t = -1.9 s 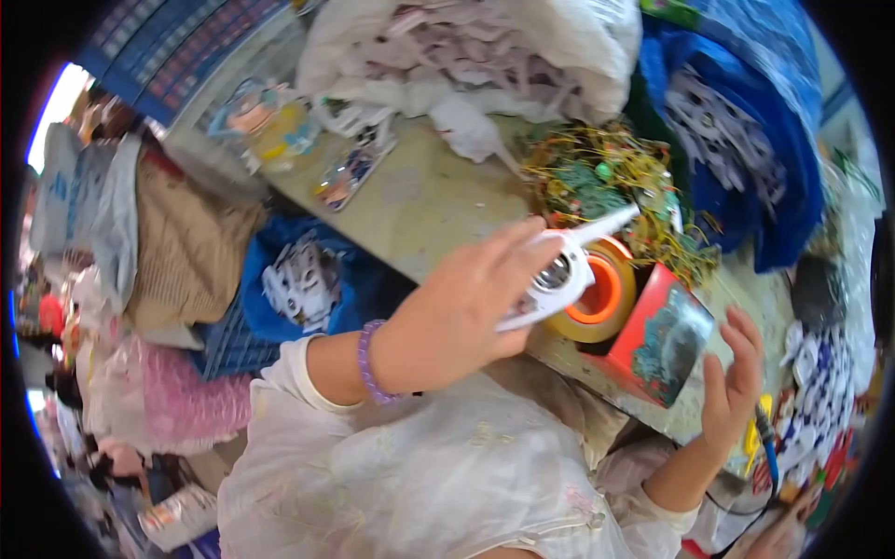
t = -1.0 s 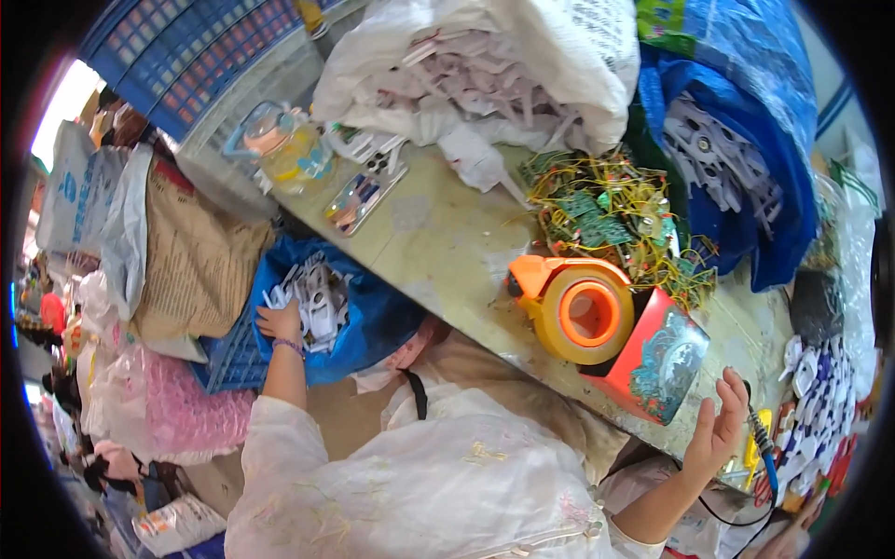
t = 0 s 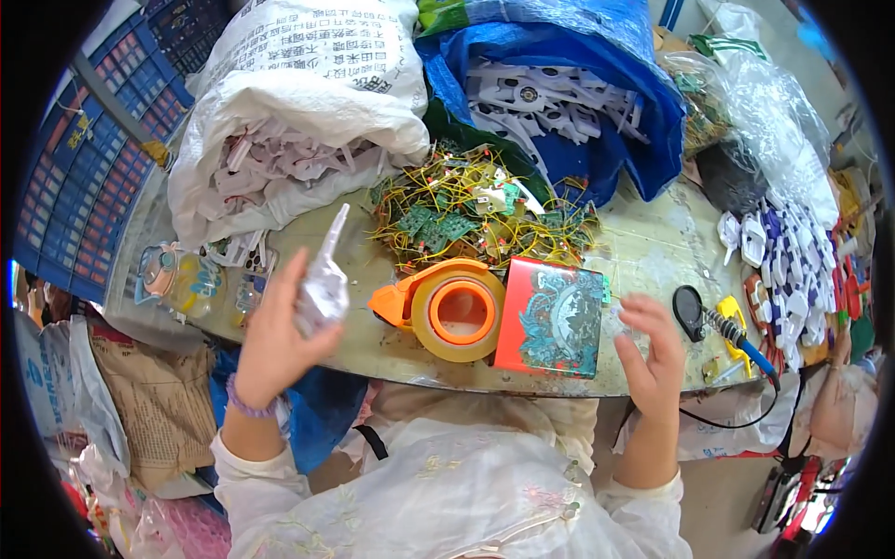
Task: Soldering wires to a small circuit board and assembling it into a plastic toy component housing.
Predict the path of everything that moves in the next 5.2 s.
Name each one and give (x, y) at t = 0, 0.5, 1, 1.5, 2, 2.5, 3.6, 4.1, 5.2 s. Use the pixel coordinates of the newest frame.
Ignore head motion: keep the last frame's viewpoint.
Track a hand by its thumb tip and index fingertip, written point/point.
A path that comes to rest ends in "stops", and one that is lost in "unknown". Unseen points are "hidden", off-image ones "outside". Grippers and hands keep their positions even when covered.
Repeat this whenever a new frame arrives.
white back housing shell with red wires: (323, 291) (467, 307) (473, 320) stops
small green circuit board with yellow wires: hidden (487, 192) (483, 199) (476, 281) (479, 291) (474, 273) (474, 286) (460, 280) (542, 297)
left hand: (329, 328)/(301, 254) (487, 345)/(449, 285) (444, 270)/(445, 233) (427, 289)/(484, 243) (436, 285)/(483, 262) (469, 303)/(458, 247) (473, 326)/(456, 260) (474, 312)/(445, 253) (500, 310)/(521, 289)
right hand: (619, 338)/(625, 315) (509, 189)/(504, 175) (512, 193)/(511, 181) (508, 274)/(511, 261) (498, 286)/(504, 270) (497, 299)/(503, 271) (494, 316)/(492, 288) (502, 320)/(513, 295) (565, 294)/(559, 277)

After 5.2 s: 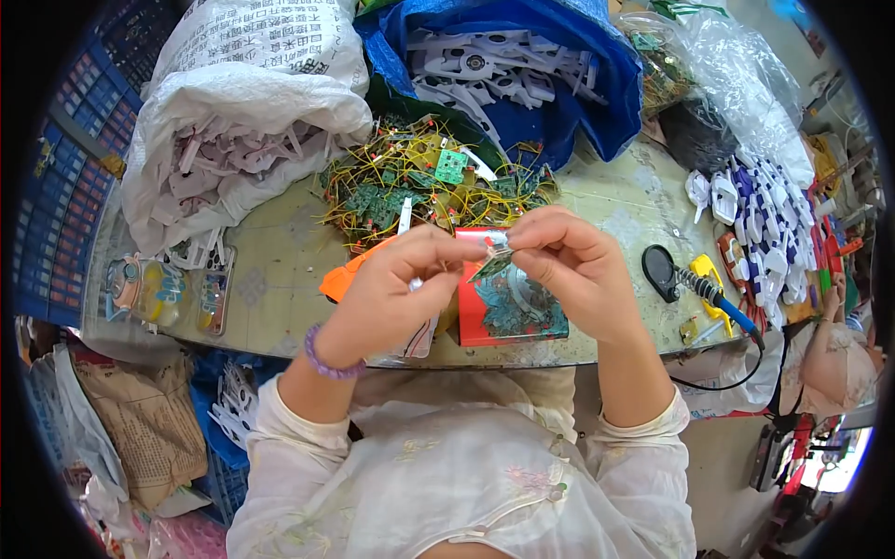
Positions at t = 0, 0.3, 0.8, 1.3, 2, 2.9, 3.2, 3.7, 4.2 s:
small green circuit board with yellow wires: (494, 264) (506, 276) (504, 280) stops
left hand: (453, 282)/(473, 259) (478, 250)/(495, 233) (420, 343)/(439, 330) (433, 314)/(436, 302) (453, 309)/(457, 296) (457, 319)/(457, 305) (455, 318)/(459, 303) (466, 318)/(474, 305) (464, 317)/(470, 306)
right hand: (519, 260)/(511, 242) (531, 265)/(526, 254) (517, 279)/(520, 264) (521, 321)/(527, 308) (484, 311)/(487, 297) (490, 325)/(486, 305) (507, 302)/(514, 275) (513, 307)/(506, 275) (721, 318)/(727, 326)

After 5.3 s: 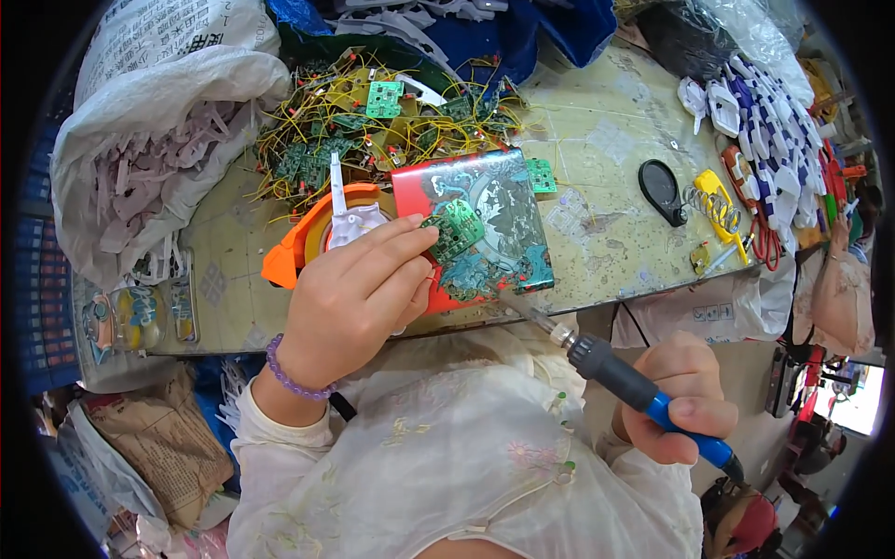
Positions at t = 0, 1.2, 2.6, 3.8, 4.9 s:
small green circuit board with yellow wires: (453, 231) (454, 231) (453, 243) (432, 264) (434, 262)
blue and black soldering iron: (622, 380) (550, 370) (622, 208) (479, 201) (618, 340)
left hand: (419, 275)/(419, 263) (417, 277)/(417, 271) (421, 295)/(423, 277) (403, 316)/(401, 296) (420, 303)/(415, 292)
right hand: (672, 477)/(681, 404) (559, 466)/(589, 407) (635, 321)/(656, 261) (450, 307)/(467, 260) (698, 400)/(667, 363)

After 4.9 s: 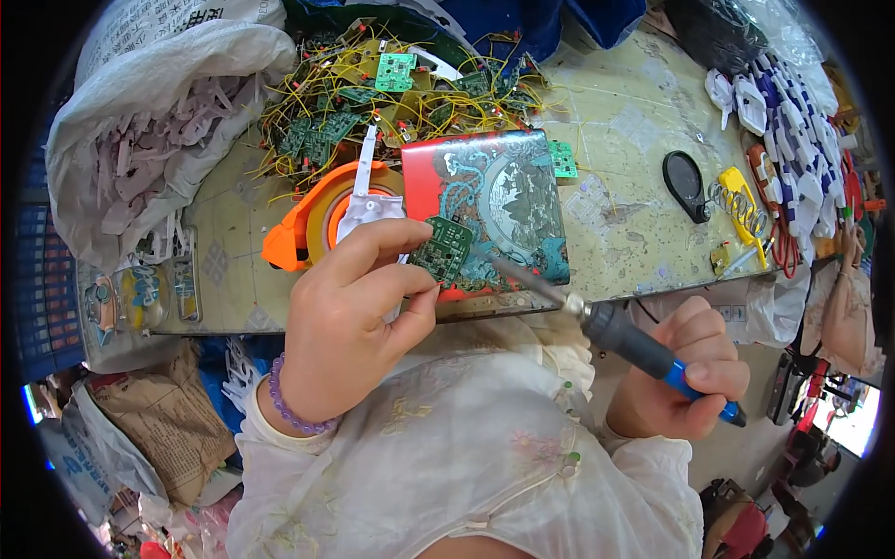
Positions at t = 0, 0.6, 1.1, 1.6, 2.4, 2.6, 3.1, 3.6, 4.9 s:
white back housing shell with red wires: (371, 221) (371, 221) (371, 221) (371, 221) (371, 221) (371, 221) (371, 221) (338, 269) (329, 264)
small green circuit board with yellow wires: (442, 249) (440, 249) (441, 249) (437, 244) (435, 241) (433, 240) (441, 246) (371, 243) (312, 249)
blue and black soldering iron: (636, 347) (596, 354) (599, 351) (592, 363) (713, 317) (801, 319) (767, 227) (770, 236) (770, 236)
left hand: (426, 291)/(420, 280) (422, 292)/(419, 281) (424, 294)/(421, 283) (425, 290)/(421, 282) (421, 288)/(419, 276) (417, 284)/(413, 274) (457, 269)/(439, 201) (373, 284)/(375, 204) (327, 276)/(293, 211)
right hand: (712, 417)/(683, 374) (675, 416)/(648, 375) (676, 412)/(650, 371) (668, 424)/(644, 383) (766, 400)/(749, 366) (832, 360)/(819, 346) (771, 218)/(776, 224) (551, 271)/(568, 237) (425, 297)/(391, 277)

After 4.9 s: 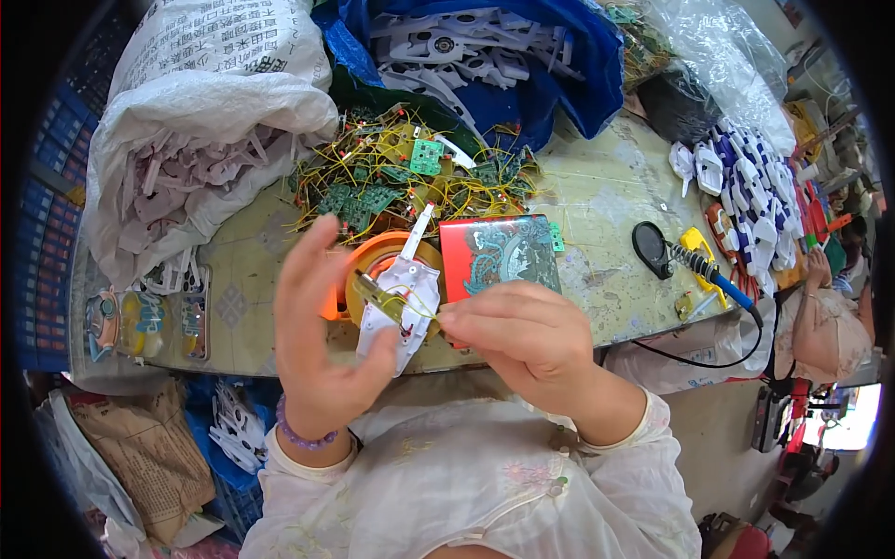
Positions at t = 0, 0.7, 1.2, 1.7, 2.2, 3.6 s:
small green circuit board with yellow wires: (380, 298) (352, 314) hidden hidden hidden hidden
white front housing shell with speaker: hidden hidden (514, 74) (540, 239) (497, 307) (496, 301)
left hand: (385, 321)/(374, 265) (378, 299)/(376, 295) (364, 320)/(358, 316) (387, 309)/(382, 307) (429, 311)/(429, 305) (462, 312)/(463, 310)
right hand: (465, 340)/(448, 322) (504, 94)/(506, 93) (514, 90)/(517, 92) (586, 110)/(567, 105) (492, 255)/(489, 242) (541, 379)/(547, 361)

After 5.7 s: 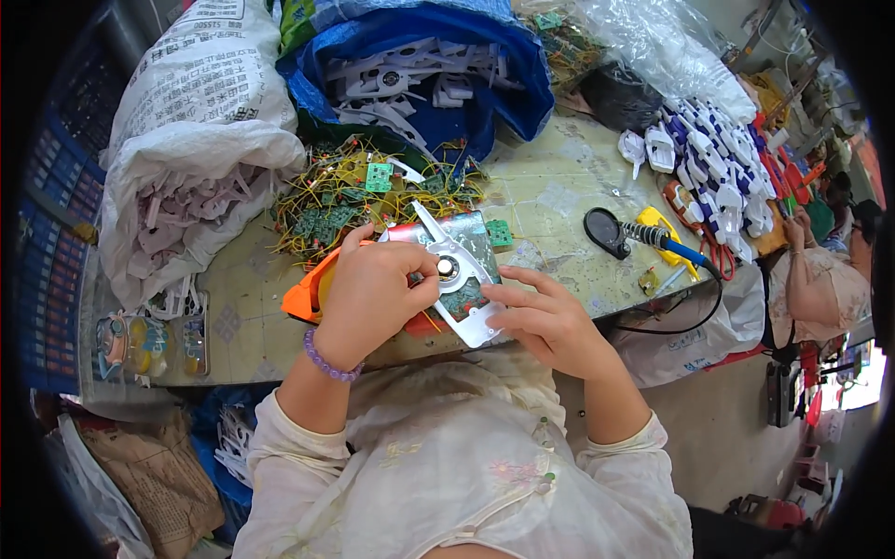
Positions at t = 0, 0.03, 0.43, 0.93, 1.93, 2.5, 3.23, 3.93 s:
white front housing shell with speaker: (459, 284) (459, 282) (455, 277) (448, 282) (436, 262) (436, 260) (440, 258) (432, 250)
open white housing pair with wired circuit board: hidden hidden (824, 452) (824, 452) (824, 452) (780, 349) (798, 361) (782, 314)
left hand: (427, 278)/(426, 280) (428, 278)/(426, 279) (430, 271)/(429, 271) (421, 272)/(419, 275) (401, 294)/(397, 263) (419, 320)/(421, 293) (430, 329)/(431, 299) (451, 319)/(455, 290)
right hand: (514, 326)/(495, 323) (513, 326)/(495, 322) (505, 321)/(494, 313) (495, 323)/(485, 315) (691, 341)/(693, 345) (724, 310)/(724, 299) (729, 312)/(731, 294) (712, 324)/(742, 279)

